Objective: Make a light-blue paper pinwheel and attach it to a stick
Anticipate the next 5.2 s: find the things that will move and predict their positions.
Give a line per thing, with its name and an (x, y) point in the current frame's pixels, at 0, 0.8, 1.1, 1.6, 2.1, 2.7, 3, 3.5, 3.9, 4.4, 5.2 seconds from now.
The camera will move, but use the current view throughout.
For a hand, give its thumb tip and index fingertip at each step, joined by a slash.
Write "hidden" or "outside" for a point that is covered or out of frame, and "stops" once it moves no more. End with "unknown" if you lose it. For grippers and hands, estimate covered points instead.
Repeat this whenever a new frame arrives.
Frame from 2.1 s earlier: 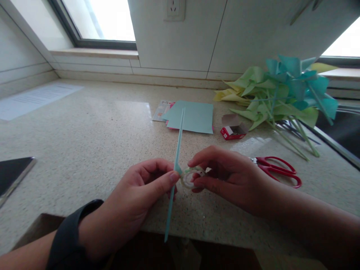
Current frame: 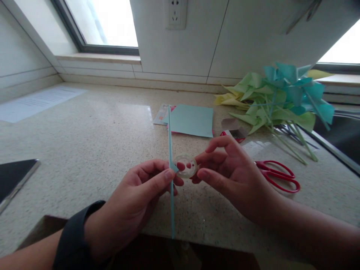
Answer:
rolled light-blue paper stick: (172, 170) (178, 173) (178, 173) (179, 173) (180, 172) (187, 174) (187, 174) (188, 173) stops
small roll of clear tape: (186, 167) (199, 175) (198, 176) (195, 174) (196, 177) (204, 177) (198, 170) (200, 173) hidden hidden (197, 169)
left hand: (180, 170)/(181, 173) (185, 175)/(181, 185) (185, 176)/(179, 186) (185, 178)/(180, 185) (185, 179)/(182, 186) (189, 187)/(186, 190) (189, 187)/(187, 192) (194, 194)/(189, 193) (194, 191)/(192, 195) (193, 189)/(190, 193) (190, 189)/(192, 202)
right hand: (196, 172)/(208, 155) (201, 190)/(186, 182) (199, 189)/(186, 183) (196, 187)/(184, 180) (196, 184)/(191, 178) (190, 181)/(188, 185) (187, 181)/(185, 183) (186, 182)/(186, 185) (188, 181)/(191, 185) (187, 179)/(189, 182) (186, 180)/(182, 182)

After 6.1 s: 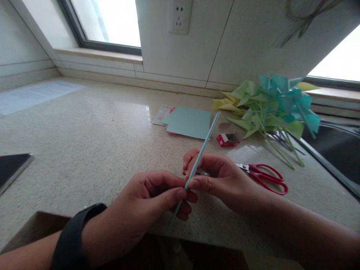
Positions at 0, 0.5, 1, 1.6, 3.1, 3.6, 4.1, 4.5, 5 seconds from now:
rolled light-blue paper stick: (192, 174) (190, 170) (194, 172) (189, 165) (181, 163) (183, 164) (191, 164) (192, 166) (195, 165)
small roll of clear tape: (200, 173) (198, 170) (194, 169) (189, 168) (192, 168) (190, 172) (188, 173) (190, 168) (190, 165)
left hand: (191, 190)/(195, 194) (188, 185)/(192, 193) (186, 186)/(195, 199) (182, 180)/(187, 188) (179, 171)/(180, 181) (181, 174)/(182, 185) (186, 179)/(185, 194) (185, 177)/(188, 197) (187, 189)/(193, 201)
right hand: (188, 184)/(191, 184) (189, 176)/(184, 179) (195, 179)/(185, 181) (191, 168)/(177, 167) (192, 169)/(192, 175) (189, 171)/(193, 200) (186, 169)/(186, 193) (187, 172)/(189, 188) (189, 172)/(192, 184)

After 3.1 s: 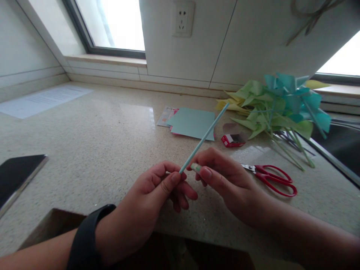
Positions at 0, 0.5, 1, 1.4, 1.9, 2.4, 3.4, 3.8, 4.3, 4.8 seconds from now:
rolled light-blue paper stick: (186, 164) (188, 165) (196, 165) (197, 167) (200, 166) (200, 169) (190, 162) (195, 163) (195, 161) (185, 171)
small roll of clear tape: (197, 169) (195, 173) (194, 173) (196, 169) (196, 166) (198, 174) (195, 172) (202, 171) (205, 173) (194, 173)
left hand: (184, 172)/(186, 181) (187, 175)/(188, 186) (192, 179)/(191, 194) (191, 178)/(194, 197) (193, 189)/(199, 201) (196, 195)/(209, 213) (191, 175)/(192, 183) (194, 181)/(199, 190) (194, 178)/(195, 160) (194, 176)/(195, 165)
right hand: (198, 170)/(197, 176) (194, 172)/(199, 201) (191, 170)/(192, 193) (193, 173)/(195, 189) (195, 172)/(198, 184) (197, 180)/(189, 166) (193, 174)/(189, 172) (193, 175)/(191, 181) (189, 175)/(186, 177) (190, 177)/(189, 170)

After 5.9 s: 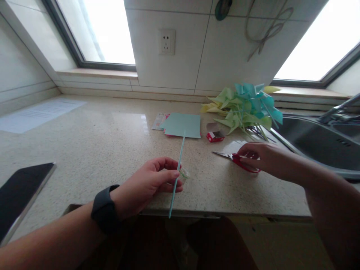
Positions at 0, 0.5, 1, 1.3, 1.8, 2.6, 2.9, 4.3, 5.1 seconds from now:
rolled light-blue paper stick: (178, 173) (179, 173) (180, 173) (180, 171) (180, 172) (178, 162) (176, 159) (174, 156) (178, 158)
small roll of clear tape: (183, 175) (184, 179) (184, 180) (187, 181) (190, 179) stops
red-handled scissors: (237, 158) (235, 165) (217, 174) (214, 173) (215, 170) (214, 152) (212, 152) (216, 152) (216, 152)
left hand: (181, 173)/(179, 169) (182, 175)/(181, 169) (183, 175)/(182, 168) (184, 176)/(182, 167) (184, 175)/(182, 167) (181, 169)/(179, 162) (178, 167)/(178, 158) (178, 166)/(176, 153) (178, 168)/(173, 140)
right hand: (240, 158)/(240, 159) (238, 174)/(243, 169) (221, 182)/(227, 173) (217, 177)/(223, 171) (221, 169)/(226, 167) (218, 156)/(220, 156) (211, 154)/(214, 157) (173, 159)/(176, 162) (175, 165)/(180, 168)

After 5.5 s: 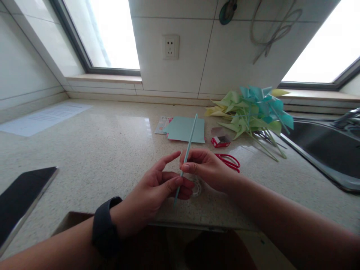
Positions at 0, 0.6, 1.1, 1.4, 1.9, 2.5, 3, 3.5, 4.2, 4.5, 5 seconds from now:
rolled light-blue paper stick: (185, 161) (181, 163) (180, 164) (181, 164) (185, 160) (195, 151) (183, 162) (183, 164) (186, 162) (185, 156) (191, 146)
left hand: (185, 177)/(180, 154) (180, 175)/(183, 156) (180, 175)/(182, 156) (182, 175)/(182, 156) (183, 174)/(184, 159) (171, 158)/(173, 156) (175, 163)/(175, 162) (172, 161)/(172, 164) (171, 160)/(169, 165) (168, 157)/(164, 157) (190, 202)/(199, 193)
right hand: (179, 168)/(183, 171) (178, 166)/(178, 167) (178, 164)/(177, 166) (178, 163)/(180, 167) (181, 158)/(187, 165) (197, 156)/(202, 157) (194, 165)/(198, 166) (194, 166)/(198, 166) (195, 164)/(198, 163) (199, 158)/(197, 158) (193, 145)/(192, 146)

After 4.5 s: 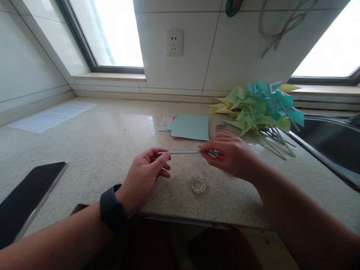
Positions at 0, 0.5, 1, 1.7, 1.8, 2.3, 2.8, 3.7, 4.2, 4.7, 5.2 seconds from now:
rolled light-blue paper stick: (190, 152) (196, 143) (191, 145) stops
small roll of clear tape: (197, 185) (198, 186) (190, 173) (170, 156) (166, 154) (157, 145) stops
red-handled scissors: (218, 155) (218, 155) (218, 155) (233, 163) (239, 163) (246, 160) (246, 153) (254, 157) stops
light-blue square paper sheet: (191, 127) (191, 127) (191, 127) (191, 127) (191, 127) (191, 127) (191, 127) (190, 125) (191, 146) (213, 214) (200, 202)
left hand: (172, 153)/(168, 154) (194, 198)/(204, 190) (192, 204)/(202, 189) (179, 178)/(182, 167) (176, 173)/(178, 164) (170, 165)/(174, 155) (171, 167)/(176, 162) (171, 167)/(175, 167) (162, 147)/(173, 162) (180, 164)/(181, 162) (186, 183)/(188, 178)
right hand: (203, 155)/(201, 155) (197, 142)/(196, 143) (212, 134)/(209, 135) (232, 167)/(225, 162) (239, 169)/(232, 164) (242, 157)/(238, 158) (241, 142)/(244, 140) (200, 138)/(201, 132) (234, 151)/(225, 148) (251, 197)/(243, 191) (244, 195)/(233, 187)

